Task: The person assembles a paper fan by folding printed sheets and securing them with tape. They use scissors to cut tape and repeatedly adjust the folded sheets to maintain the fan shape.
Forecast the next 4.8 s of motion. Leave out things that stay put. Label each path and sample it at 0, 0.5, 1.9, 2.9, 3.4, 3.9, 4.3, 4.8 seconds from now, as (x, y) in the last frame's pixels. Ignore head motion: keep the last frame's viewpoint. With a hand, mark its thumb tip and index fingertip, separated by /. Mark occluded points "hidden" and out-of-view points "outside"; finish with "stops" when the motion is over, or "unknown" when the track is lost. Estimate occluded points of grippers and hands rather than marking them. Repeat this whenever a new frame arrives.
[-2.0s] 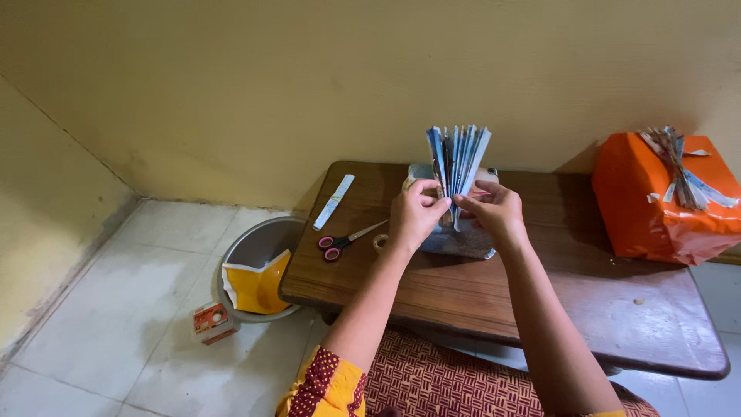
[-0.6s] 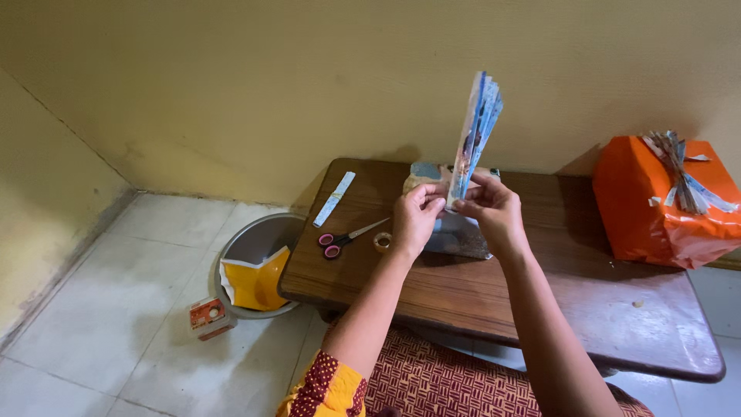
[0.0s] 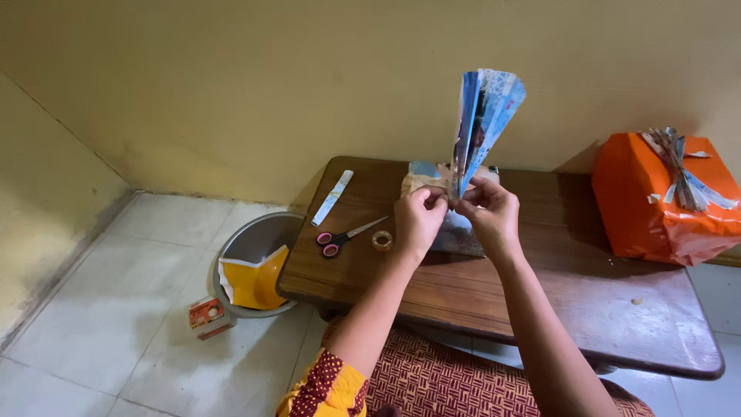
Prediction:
blue pleated paper fan: (479, 125) (456, 128) (454, 168) (459, 169) (457, 170) (456, 170) (455, 169) (450, 170)
left hand: (444, 195)/(443, 195) (445, 198)/(445, 198) (456, 209)/(451, 202) (442, 206)/(449, 197) (433, 186)/(441, 175) (435, 190)/(437, 175) (429, 188)/(431, 185) (419, 183)/(425, 177)
right hand: (453, 199)/(463, 178) (450, 202)/(452, 184) (461, 204)/(461, 205) (448, 213)/(457, 203) (453, 212)/(458, 202) (456, 211)/(459, 201) (456, 212)/(460, 200) (456, 210)/(459, 208)

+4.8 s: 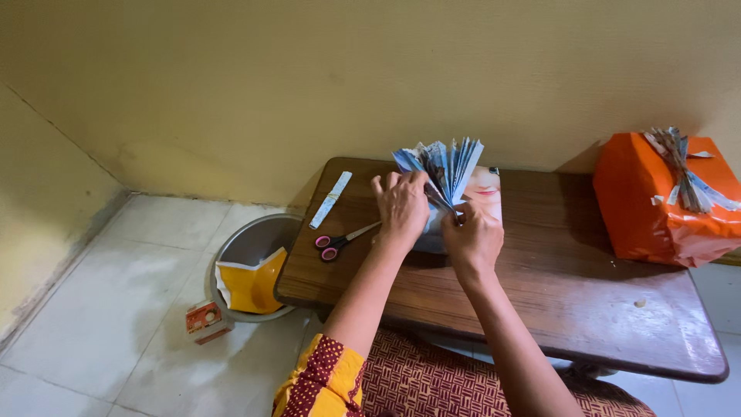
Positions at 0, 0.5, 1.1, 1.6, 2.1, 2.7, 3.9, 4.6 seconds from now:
blue pleated paper fan: (448, 171) (450, 166) (447, 167) (451, 151) (452, 169) (457, 175) stops
left hand: (417, 185)/(423, 178) (443, 180)/(439, 174) (441, 194)/(438, 200) (456, 199)/(450, 208) (454, 203)/(447, 206) (447, 206)/(445, 204) (446, 222)/(446, 216) (448, 223)/(448, 217)
right hand: (453, 212)/(457, 210) (449, 213)/(456, 211) (453, 210)/(458, 210) (453, 207)/(461, 206) (452, 213)/(459, 213) (449, 222)/(457, 210) (453, 237)/(461, 212) (459, 235)/(462, 210)

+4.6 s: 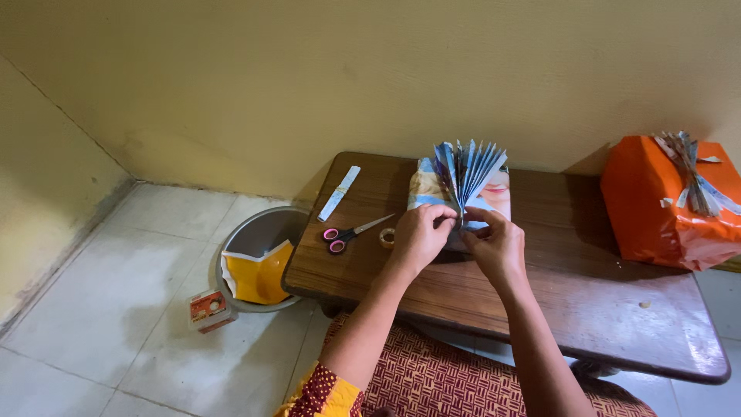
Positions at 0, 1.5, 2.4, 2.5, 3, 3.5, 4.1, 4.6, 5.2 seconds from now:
small yellow tape roll: (388, 236) (388, 236) (388, 236) (388, 236) (388, 236) (388, 236) (378, 221) (371, 208) (378, 205)
left hand: (454, 220)/(453, 215) (439, 159)/(426, 145) (428, 168)/(424, 159) (442, 182)/(438, 182) (457, 208)/(455, 200) (444, 205)/(444, 198) (373, 232)/(379, 227) (375, 215)/(377, 199) (372, 208)/(378, 200)
right hand: (464, 233)/(468, 209) (505, 161)/(511, 156) (496, 179)/(503, 171) (477, 194)/(482, 192) (466, 206)/(466, 203) (459, 202)/(463, 194) (397, 234)/(396, 235) (379, 223)/(382, 215) (379, 225)/(389, 193)

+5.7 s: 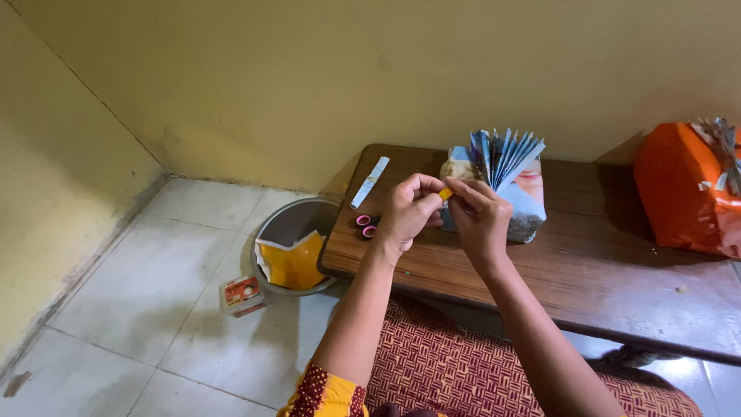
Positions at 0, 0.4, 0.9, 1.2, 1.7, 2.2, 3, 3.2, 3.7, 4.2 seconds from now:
small yellow tape roll: (446, 193) (459, 195) (476, 191) (474, 188) (481, 191) (485, 192) (488, 195) stops
left hand: (440, 195)/(443, 188) (451, 198)/(454, 188) (462, 199)/(470, 186) (463, 192)/(466, 185) (470, 201)/(473, 189) (472, 199)/(477, 190) (478, 203)/(484, 190) stops
right hand: (453, 195)/(449, 177) (465, 195)/(464, 176) (483, 192)/(483, 175) (481, 192)/(482, 174) (485, 193)/(485, 178) (492, 192)/(492, 174) (488, 191)/(491, 176) (501, 190)/(494, 171) (499, 189)/(501, 177) (501, 190)/(502, 181)

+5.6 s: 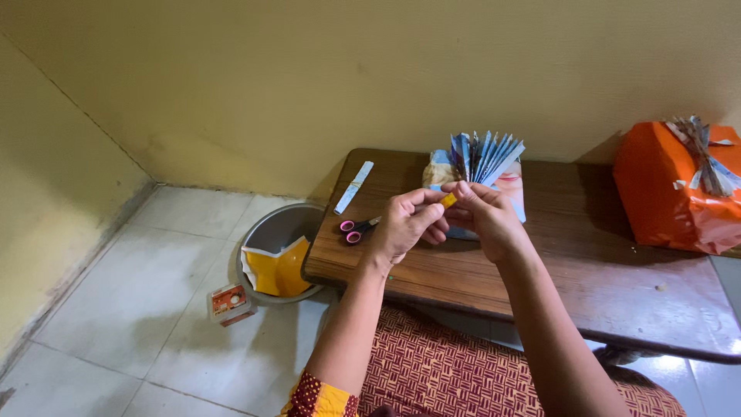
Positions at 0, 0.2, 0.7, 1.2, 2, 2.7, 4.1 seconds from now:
left hand: (438, 206)/(449, 201) (443, 206)/(454, 196) (454, 207)/(463, 197) (445, 208)/(451, 206) (442, 204)/(456, 195) (444, 203)/(456, 202) (427, 211)/(441, 208)
right hand: (466, 185)/(447, 189) (469, 187)/(455, 188) (479, 181)/(461, 196) (468, 186)/(445, 198) (458, 187)/(452, 178) (457, 192)/(453, 180) (443, 207)/(436, 188)

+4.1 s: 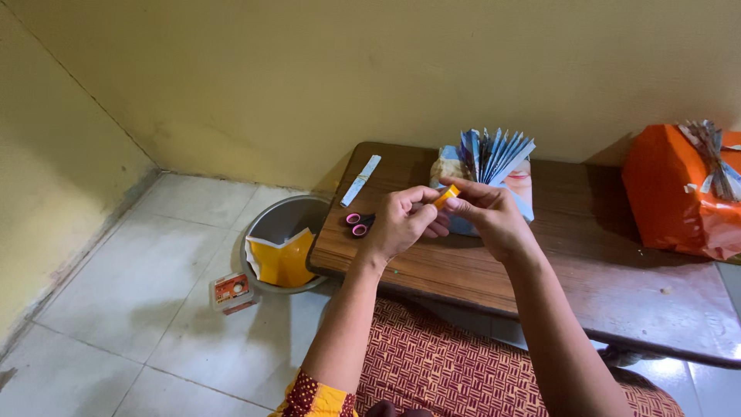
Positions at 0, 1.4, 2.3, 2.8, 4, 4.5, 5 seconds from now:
small yellow tape roll: (446, 197) (440, 193) (436, 195) (444, 191) (431, 204) (421, 221) (424, 224)
left hand: (434, 205)/(448, 202) (425, 204)/(439, 199) (424, 204)/(437, 196) (432, 204)/(434, 178) (418, 200)/(410, 198) (413, 203)/(405, 200) (415, 196)/(405, 172)
right hand: (450, 201)/(443, 182) (441, 199)/(436, 181) (440, 199)/(435, 178) (455, 186)/(446, 174) (435, 189)/(426, 194) (424, 215)/(423, 201) (426, 218)/(422, 213)

